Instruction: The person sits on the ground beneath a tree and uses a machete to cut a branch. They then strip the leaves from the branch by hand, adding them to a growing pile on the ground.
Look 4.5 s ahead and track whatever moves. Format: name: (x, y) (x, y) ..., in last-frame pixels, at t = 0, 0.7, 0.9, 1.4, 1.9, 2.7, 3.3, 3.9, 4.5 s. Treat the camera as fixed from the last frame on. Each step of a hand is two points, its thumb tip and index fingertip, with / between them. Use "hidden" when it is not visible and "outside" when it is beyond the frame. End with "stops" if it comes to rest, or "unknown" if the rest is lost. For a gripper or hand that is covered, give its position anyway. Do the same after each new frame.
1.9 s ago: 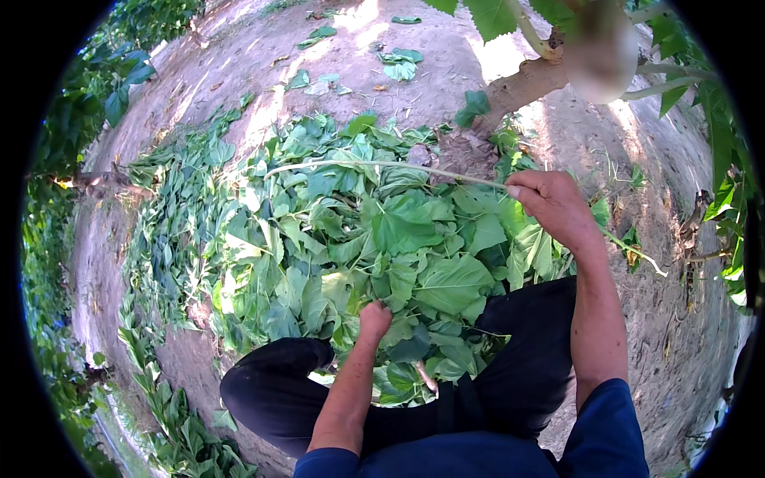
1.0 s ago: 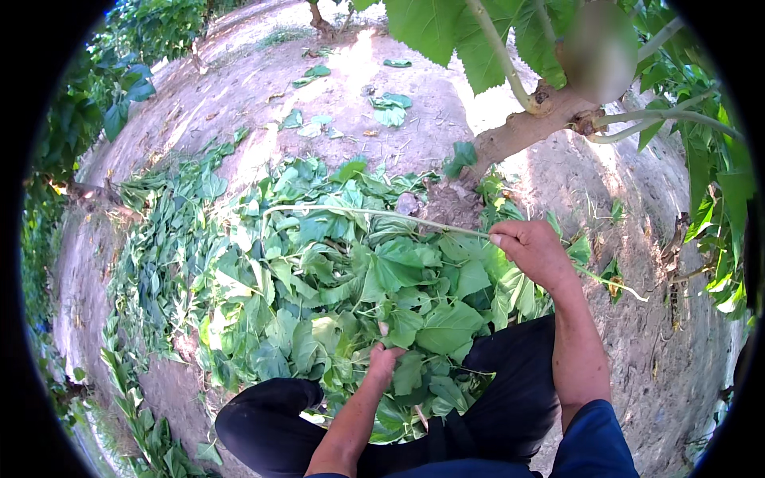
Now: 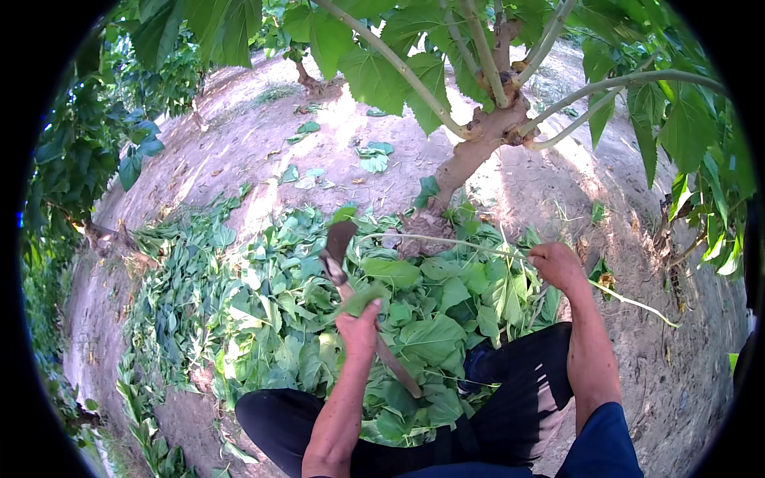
long thin stripped branch: (514, 255) (533, 270) (535, 275) (536, 269) (530, 258) (544, 269) (550, 271) (544, 280) (532, 271)
wooden-handled hatchet: (362, 313) (375, 326) (382, 320) (392, 310) (395, 310) (390, 310) stops
left hand: (376, 301)/(371, 294) (396, 330)/(391, 323) (402, 324)/(397, 317) (411, 319)/(408, 313) (414, 322)/(410, 315) (408, 323)/(405, 315) stops
right hand: (532, 258)/(532, 257) (545, 273)/(545, 271) (552, 282)/(553, 282) (555, 278)/(555, 274) (496, 248)/(503, 251) (485, 249)/(480, 246) (487, 256)/(483, 255) (472, 256)/(476, 257) (477, 256)/(478, 254)

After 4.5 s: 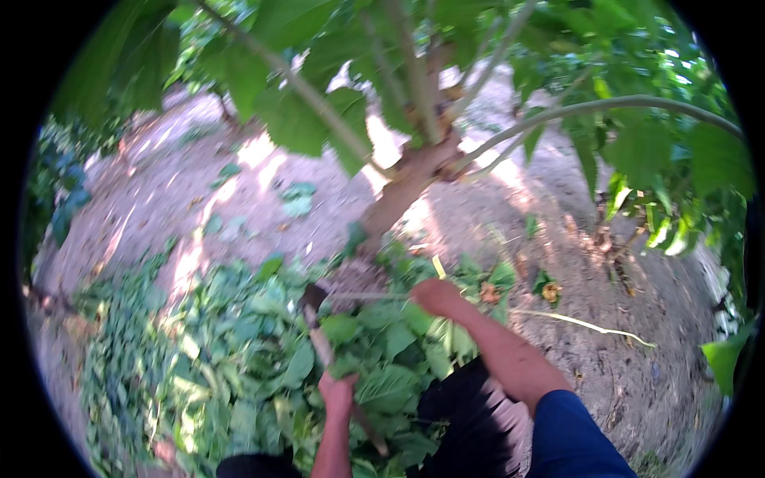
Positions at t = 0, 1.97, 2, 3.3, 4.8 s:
wooden-handled hatchet: (333, 370) (339, 360) (339, 361) (344, 365) (353, 367)
right hand: (419, 300)/(420, 297) (438, 292)/(439, 291) (438, 292)/(438, 292) (417, 302)/(412, 300) (426, 299)/(420, 301)

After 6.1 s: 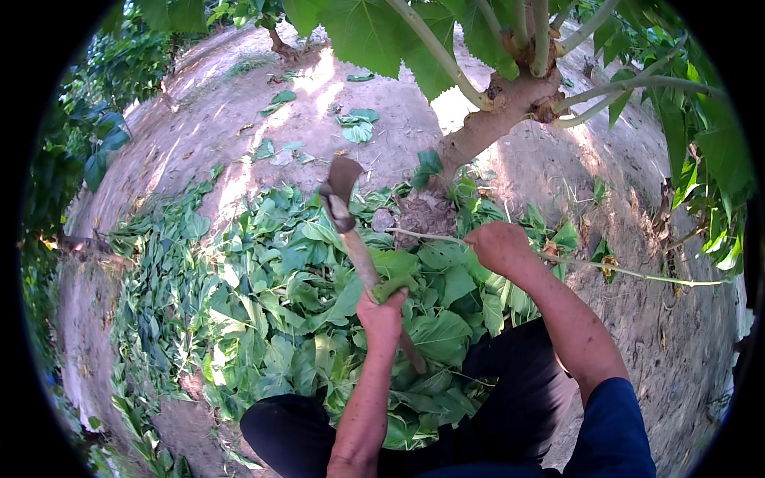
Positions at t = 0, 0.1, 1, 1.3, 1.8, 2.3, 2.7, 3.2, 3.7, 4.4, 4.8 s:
long thin stripped branch: (552, 258) (551, 258) (552, 259) (550, 258) (552, 258) (547, 260) (550, 260) (552, 261) (550, 261) (548, 281) (532, 283)
wooden-handled hatchet: (371, 277) (369, 278) (394, 302) (383, 290) (401, 309) (394, 306) (389, 295) (403, 312) (397, 308) stops
left hand: (403, 291)/(398, 286) (409, 297)/(402, 293) (416, 309)/(411, 305) (409, 301)/(406, 294) (420, 317)/(416, 313) (417, 315)/(412, 310) (414, 308)/(410, 304) (421, 320)/(419, 315) stops
right hand: (479, 244)/(474, 246) (479, 244)/(473, 247) (480, 247)/(472, 248) (481, 247)/(473, 249) (478, 247)/(471, 247) (477, 247)/(472, 249) (477, 246)/(473, 249) (478, 247)/(473, 249) (474, 245)/(470, 246) (482, 242)/(477, 233) (490, 265)/(492, 264)

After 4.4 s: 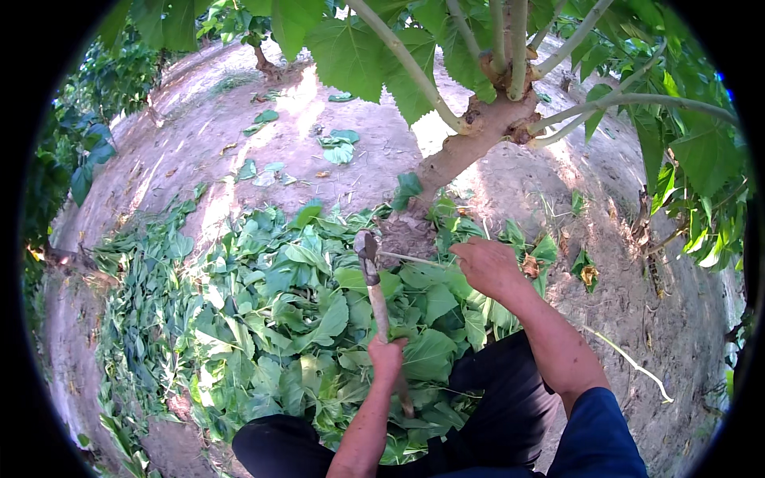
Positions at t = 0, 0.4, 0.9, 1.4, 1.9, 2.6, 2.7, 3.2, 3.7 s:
long thin stripped branch: (528, 295) (512, 298) (507, 312) (534, 279) (532, 269) (532, 262) (534, 256) (552, 206) (537, 241)
right hand: (463, 262)/(458, 253) (471, 283)/(473, 282) (468, 297)/(475, 294) (470, 264)/(476, 263) (464, 254)/(468, 257) (455, 273)/(445, 266) (449, 299)/(439, 289) (462, 220)/(454, 203) (456, 240)/(447, 241)

